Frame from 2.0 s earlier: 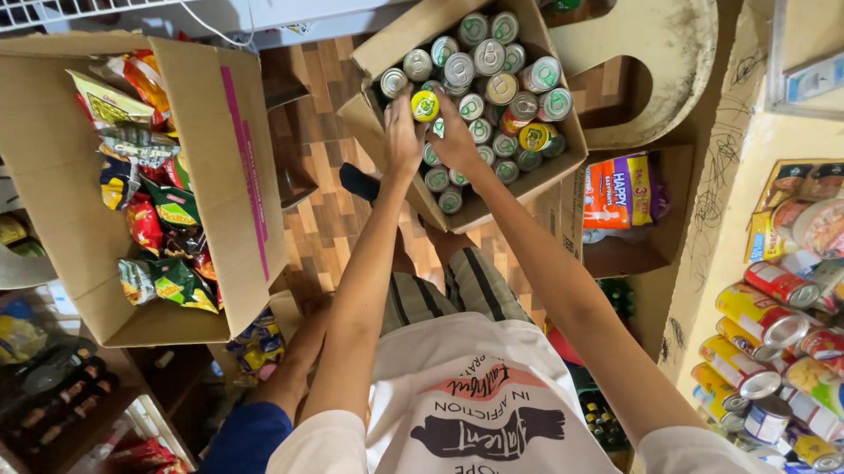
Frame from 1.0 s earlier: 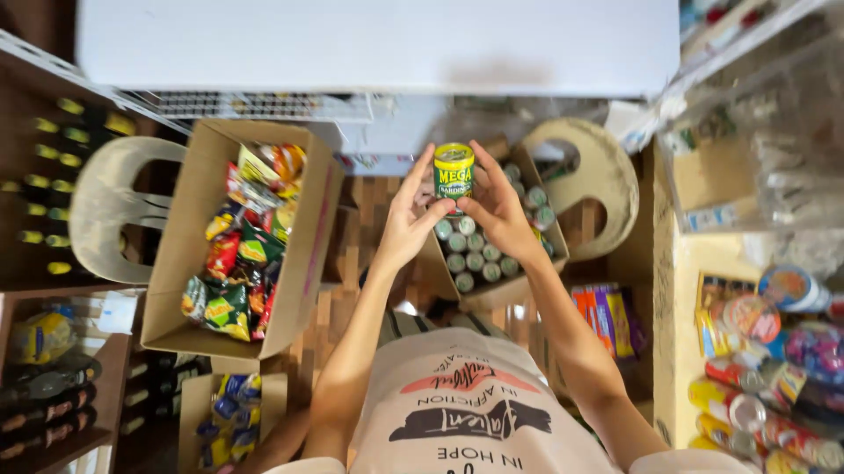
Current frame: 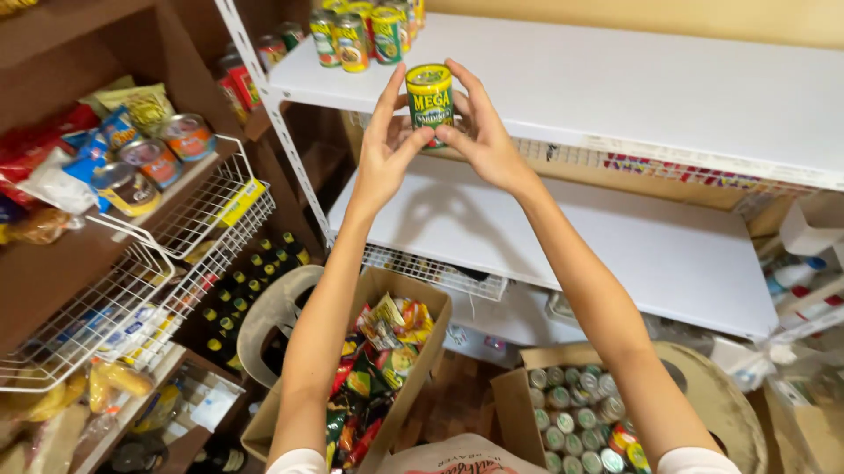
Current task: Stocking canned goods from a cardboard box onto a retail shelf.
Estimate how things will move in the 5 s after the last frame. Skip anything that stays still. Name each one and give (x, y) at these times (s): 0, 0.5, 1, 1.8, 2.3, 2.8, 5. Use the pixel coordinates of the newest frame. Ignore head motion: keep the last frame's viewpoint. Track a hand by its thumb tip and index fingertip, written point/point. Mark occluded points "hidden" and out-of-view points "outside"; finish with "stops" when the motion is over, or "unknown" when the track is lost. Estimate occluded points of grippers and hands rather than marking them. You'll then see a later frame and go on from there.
green and yellow Mega sardines can: (430, 103) (426, 28) (418, 65) (421, 77) (418, 77) (420, 71) hidden
left hand: (431, 133)/(399, 68) (423, 49)/outside (416, 81)/(405, 34) (417, 95)/(410, 53) (417, 95)/(406, 53) (418, 91)/(414, 75) (594, 393)/(595, 391)
right hand: (437, 133)/(449, 60) (430, 54)/outside (422, 82)/(431, 37) (424, 94)/(434, 52) (422, 101)/(426, 57) (437, 103)/(429, 63) unknown

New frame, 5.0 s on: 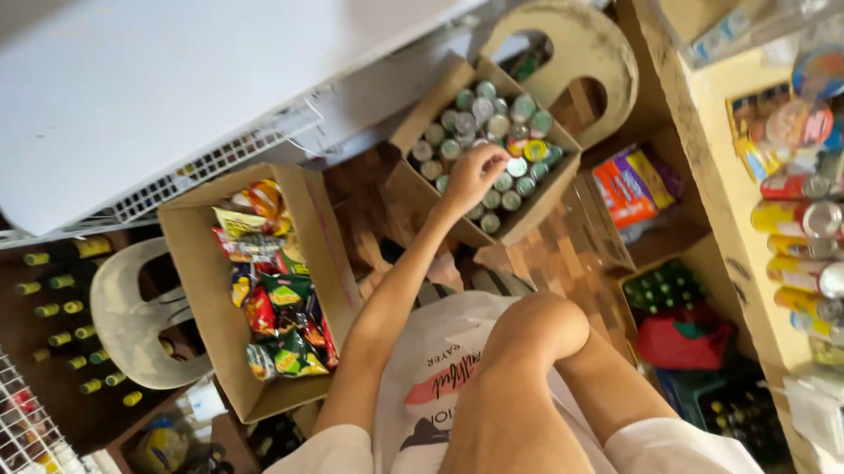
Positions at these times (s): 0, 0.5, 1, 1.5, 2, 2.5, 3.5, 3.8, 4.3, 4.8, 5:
green and yellow Mega sardines can: (539, 151) (539, 151) (539, 151) (507, 153) (506, 153) (532, 135) (437, 148) (384, 163) (181, 109) outside outside
left hand: (503, 162)/(503, 159) (489, 174)/(487, 171) (496, 166)/(495, 164) (499, 178)/(488, 168) (504, 174)/(500, 164) (527, 157)/(510, 129) (446, 169)/(418, 128) (396, 187)/(365, 150) (204, 148)/(125, 95) outside outside

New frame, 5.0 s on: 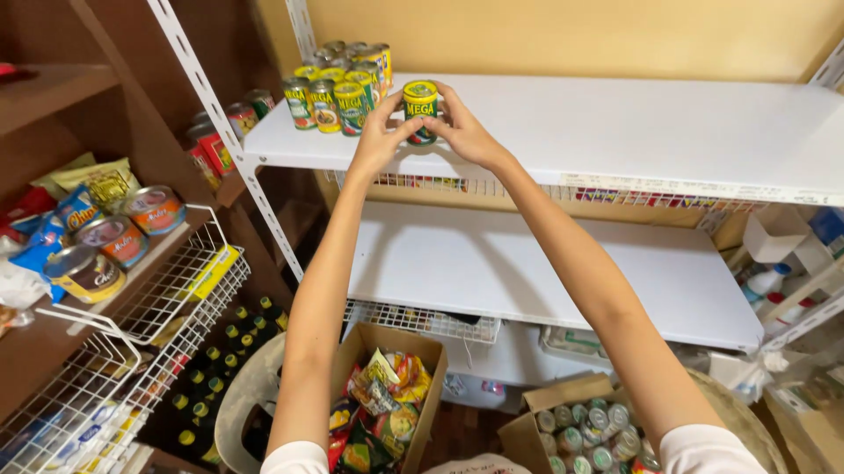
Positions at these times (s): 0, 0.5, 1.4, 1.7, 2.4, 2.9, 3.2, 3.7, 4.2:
green and yellow Mega sardines can: (421, 111) (411, 111) (414, 118) (415, 126) stops
left hand: (420, 120)/(410, 87) (410, 118)/(396, 89) (414, 122)/(411, 109) (413, 129)/(410, 120) (415, 148)/(420, 120) (416, 155)/(416, 122) (416, 157)/(416, 125) (416, 157)/(415, 123) (418, 154)/(418, 132)
right hand: (424, 119)/(424, 85) (414, 116)/(418, 89) (419, 126)/(423, 104) (415, 134)/(422, 115) (422, 138)/(425, 118) (421, 146)/(423, 118) stops

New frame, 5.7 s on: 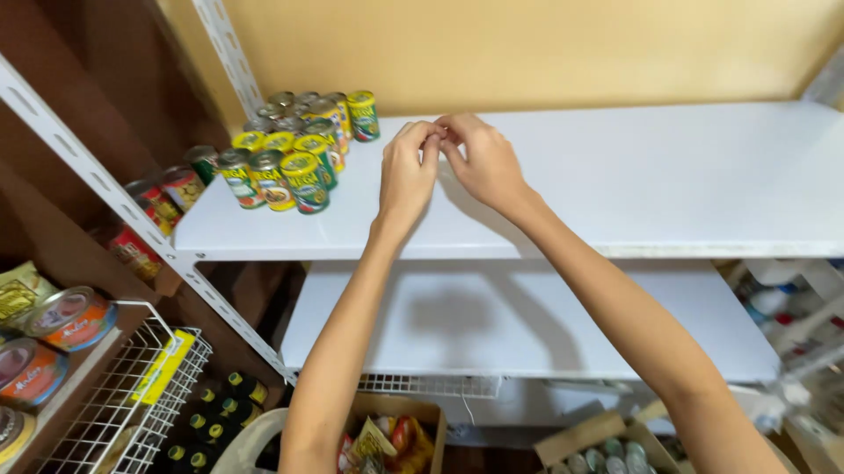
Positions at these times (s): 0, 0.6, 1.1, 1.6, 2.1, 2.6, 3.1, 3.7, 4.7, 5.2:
red and yellow CDO can: hidden hidden hidden outside outside (627, 459) outside outside outside outside
left hand: (436, 140)/(442, 138) (677, 411)/(686, 406) outside outside outside outside/(599, 459) outside outside/(599, 468) outside outside
right hand: (444, 147)/(443, 134) (676, 415)/(676, 386) outside outside outside outside/(612, 463) outside outside outside outside/(482, 473)

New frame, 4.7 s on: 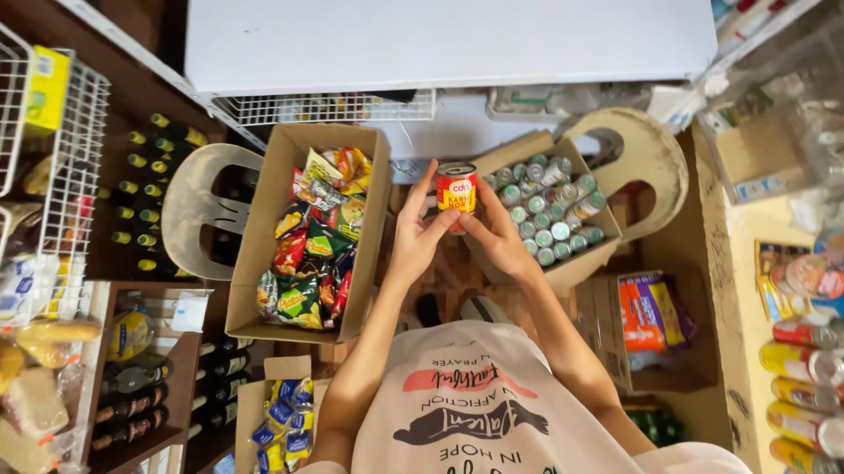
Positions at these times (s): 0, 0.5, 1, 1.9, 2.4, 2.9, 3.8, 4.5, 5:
red and yellow CDO can: (456, 195) (397, 155) outside outside outside outside stops
left hand: (457, 211)/(435, 163) (410, 171)/(372, 115) (330, 36)/outside outside outside outside outside outside outside
right hand: (462, 216)/(467, 173) (419, 177)/(411, 119) (346, 43)/outside outside outside outside outside outside outside

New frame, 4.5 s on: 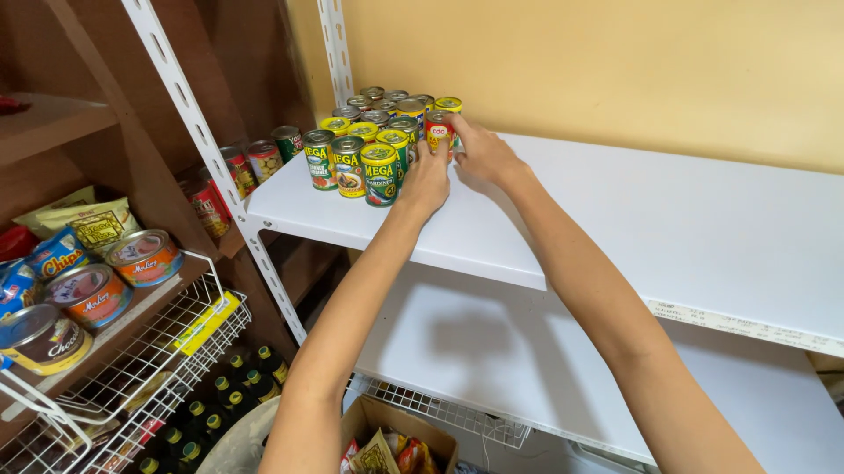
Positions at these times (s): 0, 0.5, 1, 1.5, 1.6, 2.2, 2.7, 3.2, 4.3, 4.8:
left hand: (440, 172)/(443, 141) (441, 167)/(440, 146) (442, 171)/(441, 151) (442, 170)/(439, 150) (443, 169)/(439, 151) (446, 173)/(441, 167) (447, 169)/(445, 158) (497, 175)/(505, 164) outside outside
right hand: (459, 157)/(447, 119) (457, 166)/(445, 113) (453, 172)/(445, 112) (455, 174)/(448, 111) (456, 174)/(448, 111) (456, 176)/(450, 109) (458, 171)/(450, 110) (507, 168)/(499, 156) outside outside

